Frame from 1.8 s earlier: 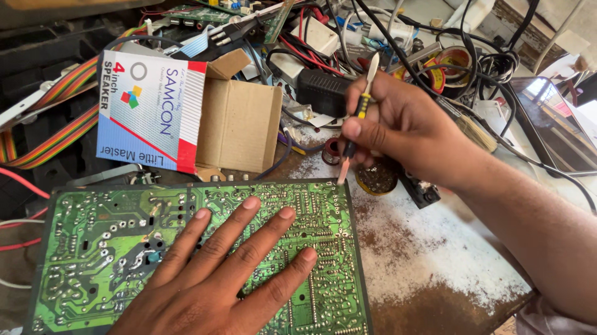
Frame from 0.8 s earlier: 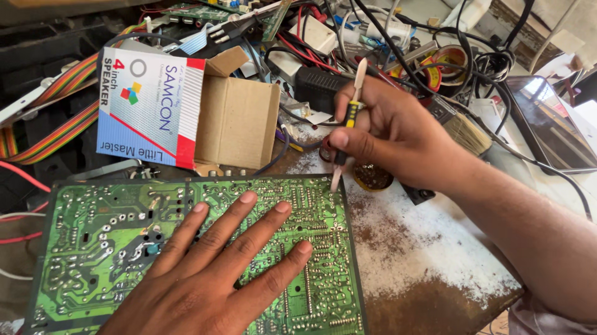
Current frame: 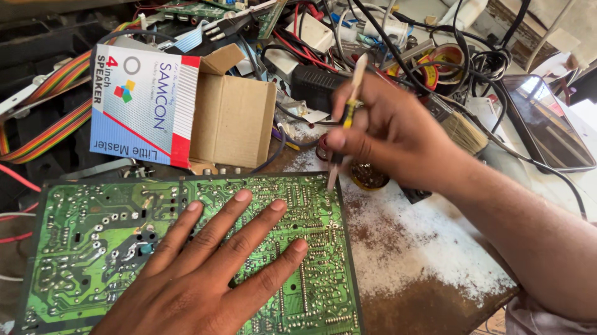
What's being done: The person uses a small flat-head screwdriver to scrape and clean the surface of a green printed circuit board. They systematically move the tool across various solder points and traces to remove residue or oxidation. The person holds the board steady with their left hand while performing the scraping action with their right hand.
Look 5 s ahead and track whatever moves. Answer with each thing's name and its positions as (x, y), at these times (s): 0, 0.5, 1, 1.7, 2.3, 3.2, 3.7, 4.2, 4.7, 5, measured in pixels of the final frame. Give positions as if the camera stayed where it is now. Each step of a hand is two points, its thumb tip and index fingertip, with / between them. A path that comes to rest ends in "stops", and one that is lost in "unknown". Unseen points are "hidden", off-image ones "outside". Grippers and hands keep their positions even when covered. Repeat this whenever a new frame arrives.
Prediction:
yellow and black flat-tip scraper tool: (347, 121) (343, 134) (342, 148) (349, 139) (341, 161) (338, 156) (367, 114) (373, 145) (364, 150) (354, 151)
right hand: (335, 145)/(338, 125) (334, 153)/(335, 130) (334, 171)/(332, 148) (339, 165)/(338, 139) (332, 186)/(329, 159) (331, 181)/(329, 153) (357, 130)/(359, 113) (374, 179)/(357, 174) (362, 184)/(346, 179) (353, 185)/(337, 178)

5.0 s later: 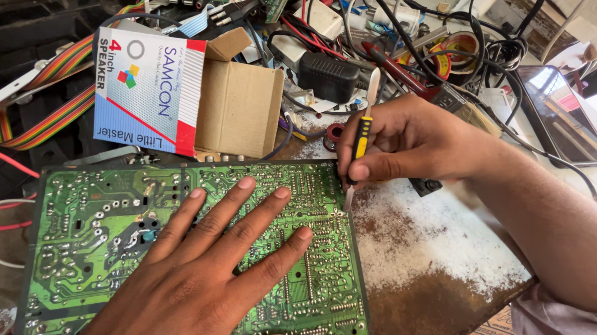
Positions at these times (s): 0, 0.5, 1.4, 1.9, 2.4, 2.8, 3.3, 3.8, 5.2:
yellow and black flat-tip scraper tool: (361, 140) (355, 149) (361, 153) (476, 33) (438, 48) (343, 155) (307, 124) (375, 46) (419, 103)
purple and yellow toothbrush: (298, 133) (298, 133) (298, 133) (298, 133) (298, 133) (298, 133) (283, 130) (352, 86) (398, 124)
large green circuit board: (193, 274) (191, 277) (199, 281) (209, 284) (205, 277) (203, 282) (195, 289) (196, 284) (192, 281)
left hand: (283, 319)/(300, 232) (281, 321)/(299, 235) (282, 321)/(301, 235) (279, 308)/(304, 241) (277, 301)/(305, 252) (272, 307)/(304, 252) (264, 311)/(298, 250) (267, 313)/(301, 245) outside/(297, 241)
right hand: (360, 175)/(343, 168) (355, 184)/(338, 181) (361, 184)/(345, 181) (437, 38)/(431, 28) (414, 24)/(401, 17) (322, 160)/(317, 152) (294, 139)/(296, 122) (366, 85)/(354, 72) (393, 149)/(385, 137)

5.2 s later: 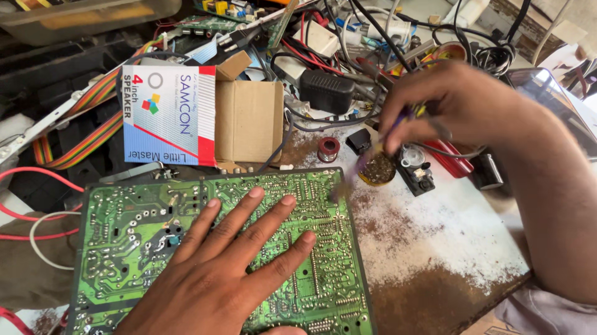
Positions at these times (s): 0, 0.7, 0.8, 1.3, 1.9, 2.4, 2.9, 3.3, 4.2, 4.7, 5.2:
yellow and black flat-tip scraper tool: (412, 108) (413, 100) (408, 116) (391, 147) (401, 129) (425, 68) (396, 101) (376, 116) (358, 124) stops
purple and yellow toothbrush: (394, 128) (384, 130) (385, 133) (367, 185) (374, 164) (386, 69) (358, 108) stops
left hand: (298, 329)/(308, 237) outside/(308, 238) (300, 332)/(308, 238) outside/(309, 239) outside/(306, 239) (282, 302)/(308, 245) (284, 299)/(309, 244) (285, 302)/(310, 244) stops
right hand: (391, 151)/(383, 140) (382, 136)/(383, 130) (378, 156)/(376, 150) (376, 178)/(372, 172) (376, 153)/(376, 149) (389, 77)/(388, 57) (366, 129)/(351, 121) (354, 150)/(344, 146) (342, 157)/(332, 152) stops

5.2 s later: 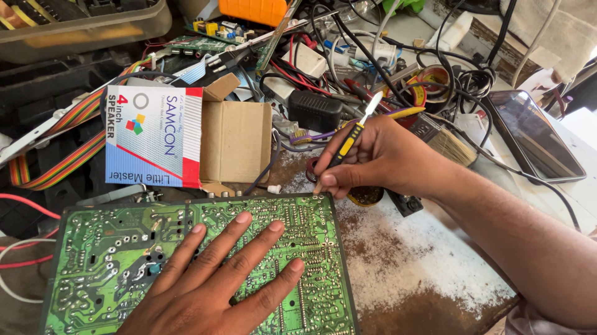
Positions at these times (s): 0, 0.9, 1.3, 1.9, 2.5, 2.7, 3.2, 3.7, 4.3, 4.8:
yellow and black flat-tip scraper tool: (347, 143) (403, 81) (394, 97) (367, 163) (369, 185) (366, 185) (390, 116) (397, 152) (394, 171) (373, 286)
large green circuit board: (199, 298) (204, 294) (209, 287) (205, 285) (202, 285) (202, 286) (205, 288) (210, 287) (197, 285) (197, 293)
left hand: (272, 326)/(298, 266) (283, 332)/(302, 262) outside/(291, 255) outside/(290, 254) outside/(291, 255) outside/(290, 255) outside/(283, 257) (283, 322)/(272, 267) (263, 299)/(263, 263) (252, 290)/(275, 252)
right hand: (330, 177)/(320, 171) (393, 84)/(373, 113) (374, 95)/(355, 109) (363, 235)/(351, 181) (347, 244)/(363, 202) (346, 243)/(363, 202) (376, 120)/(344, 104) (363, 161)/(374, 143) (377, 195)/(375, 179) (373, 302)/(368, 289)

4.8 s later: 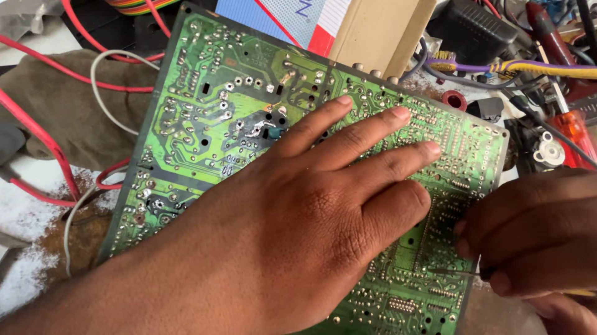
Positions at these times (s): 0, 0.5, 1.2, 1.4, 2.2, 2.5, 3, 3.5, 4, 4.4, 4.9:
yellow and black flat-tip scraper tool: (522, 281) (574, 199) outside outside outside outside (573, 73) (567, 75) outside outside (555, 199)
large green circuit board: (297, 202) (299, 202) (310, 189) (321, 193) (331, 212) (323, 194) (317, 196) (315, 194) (312, 193) (316, 193) (315, 185)
left hand: (380, 227)/(411, 193) (377, 228)/(409, 190) (378, 234)/(393, 194) (380, 241)/(395, 198) (375, 254)/(399, 213) (375, 242)/(394, 198) (388, 230)/(400, 194) (379, 226)/(400, 192) (379, 217)/(401, 183) (381, 210)/(398, 184) (372, 208)/(396, 171)
right hand: (516, 298)/(510, 281) (490, 292)/(483, 286) (589, 109)/(585, 94) (578, 83)/(560, 62) outside/(585, 54) outside/(552, 72) (563, 81)/(539, 113) (564, 83)/(538, 108) outside/(554, 101) outside/(560, 48) (490, 261)/(506, 139)

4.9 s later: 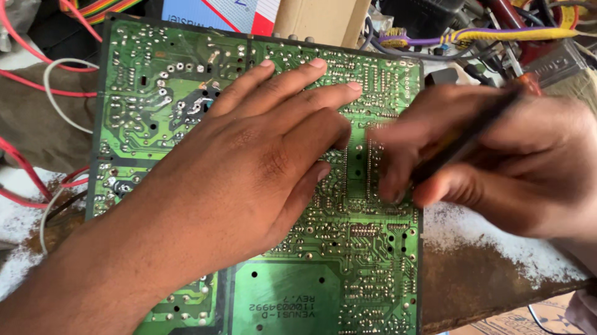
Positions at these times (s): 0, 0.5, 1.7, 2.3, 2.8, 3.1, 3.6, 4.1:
yellow and black flat-tip scraper tool: (462, 138) (398, 171) (387, 172) (403, 179) (388, 194) (416, 137) (485, 100) hidden
large green circuit board: (257, 160) (259, 161) (258, 159) (261, 161) (260, 163) (258, 162) (239, 169) (238, 164)
left hand: (316, 175)/(330, 136) (315, 177)/(334, 135) (312, 173)/(331, 134) (312, 173)/(330, 139) (315, 176)/(332, 134) (316, 168)/(328, 137) (300, 127)/(316, 121) (272, 138)/(313, 125)
right hand: (420, 206)/(410, 87) (389, 220)/(465, 53) (388, 214)/(417, 65) (395, 192)/(439, 65) (388, 229)/(393, 130) (415, 171)/(408, 98) (483, 55)/(446, 66) (463, 49)/(429, 61)

